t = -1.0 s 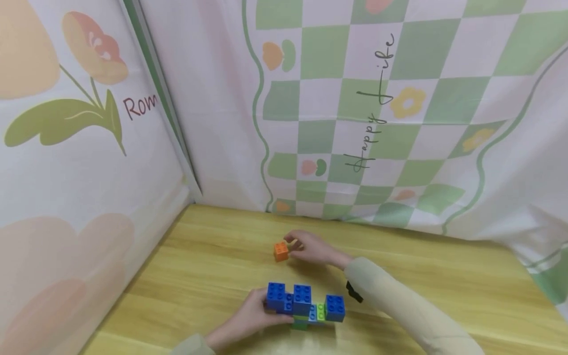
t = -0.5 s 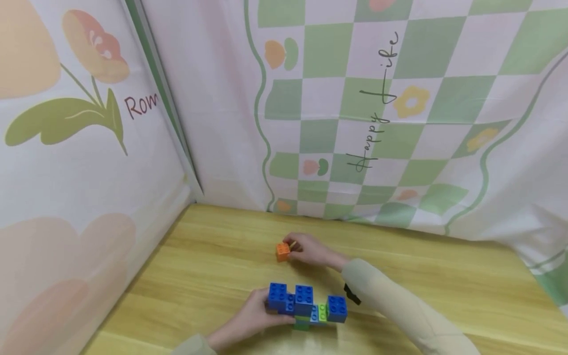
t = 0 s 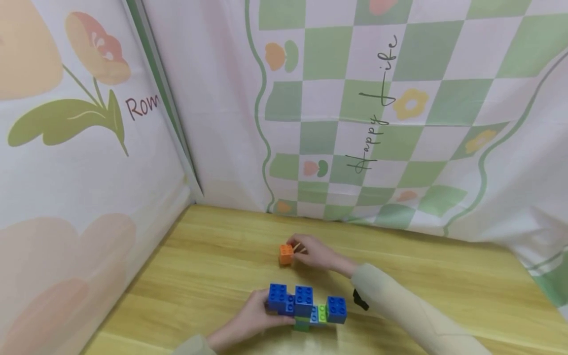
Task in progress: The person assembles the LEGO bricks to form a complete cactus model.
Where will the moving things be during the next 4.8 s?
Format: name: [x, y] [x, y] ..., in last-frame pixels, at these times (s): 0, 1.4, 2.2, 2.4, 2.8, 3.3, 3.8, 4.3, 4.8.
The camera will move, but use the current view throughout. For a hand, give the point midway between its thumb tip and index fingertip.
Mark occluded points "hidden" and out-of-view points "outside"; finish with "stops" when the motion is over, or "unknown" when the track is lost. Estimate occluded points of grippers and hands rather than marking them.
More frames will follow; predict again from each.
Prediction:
orange square LEGO brick: [286, 254] [303, 269] [307, 286] [307, 287] [306, 288] stops
right hand: [301, 251] [319, 269] [323, 283] [323, 284] [322, 286] [319, 287] [319, 288] [319, 293] [319, 294]

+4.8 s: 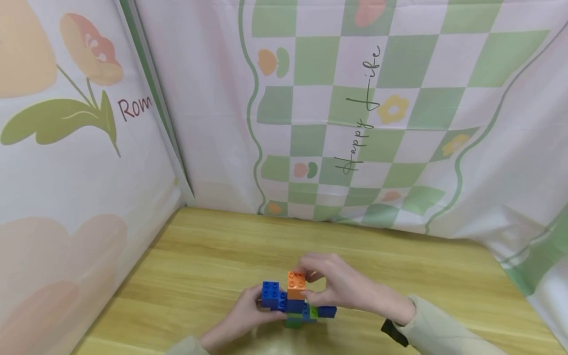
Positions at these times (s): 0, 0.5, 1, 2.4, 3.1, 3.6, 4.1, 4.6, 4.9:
orange square LEGO brick: [296, 285] [298, 286] [298, 286] [297, 286] [300, 279] [314, 270] [319, 262] [318, 255] [317, 255]
blue and green LEGO cactus model: [295, 308] [295, 308] [296, 308] [296, 308] [299, 306] [311, 304] [316, 302] [316, 296] [316, 294]
left hand: [296, 306] [296, 306] [297, 306] [286, 302] [292, 296] [303, 290] [308, 284] [308, 276] [307, 276]
right hand: [311, 288] [312, 290] [311, 286] [342, 304] [346, 301] [360, 299] [364, 293] [361, 286] [361, 286]

